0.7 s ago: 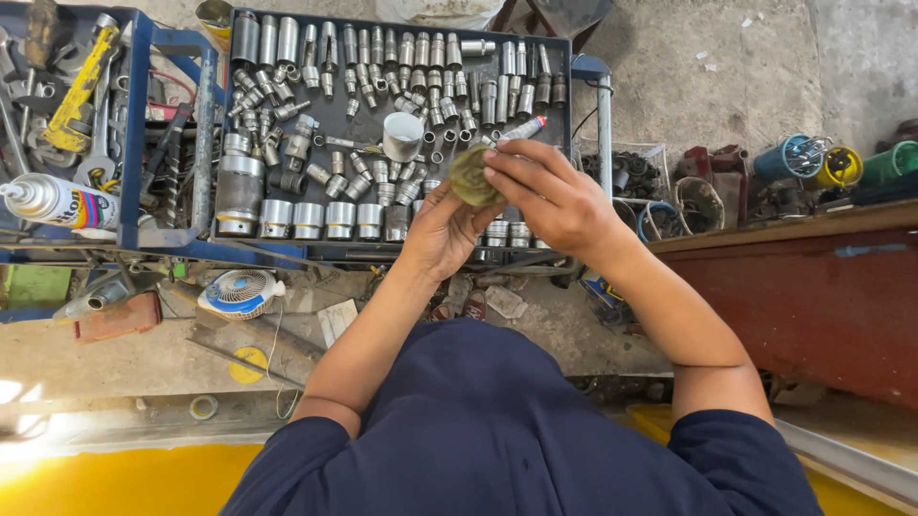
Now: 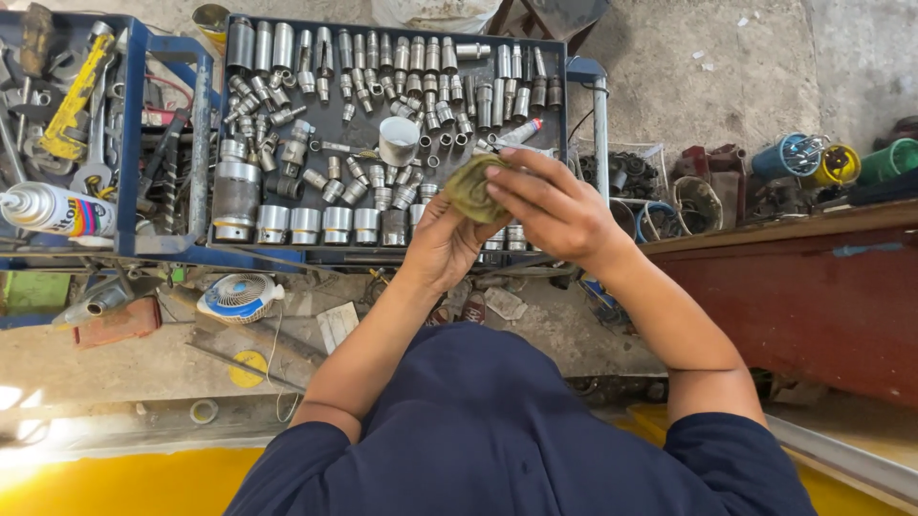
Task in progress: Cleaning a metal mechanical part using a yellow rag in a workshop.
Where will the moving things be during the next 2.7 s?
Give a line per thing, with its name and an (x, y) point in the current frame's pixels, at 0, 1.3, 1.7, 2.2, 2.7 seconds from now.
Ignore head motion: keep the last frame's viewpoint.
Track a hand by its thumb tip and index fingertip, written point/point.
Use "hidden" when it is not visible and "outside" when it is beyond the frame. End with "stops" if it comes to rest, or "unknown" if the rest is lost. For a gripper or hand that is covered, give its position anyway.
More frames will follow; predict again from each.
dirty yellow rag: (473, 186) (465, 197) (451, 212) (444, 153) (439, 169)
left hand: (461, 196)/(475, 171) (460, 200)/(472, 180) (447, 201)/(458, 179) (441, 186)/(456, 169) (429, 190)/(436, 169)
right hand: (514, 196)/(488, 185) (496, 213)/(483, 205) (489, 235)/(466, 222) (472, 171)/(462, 161) (457, 201)/(445, 194)

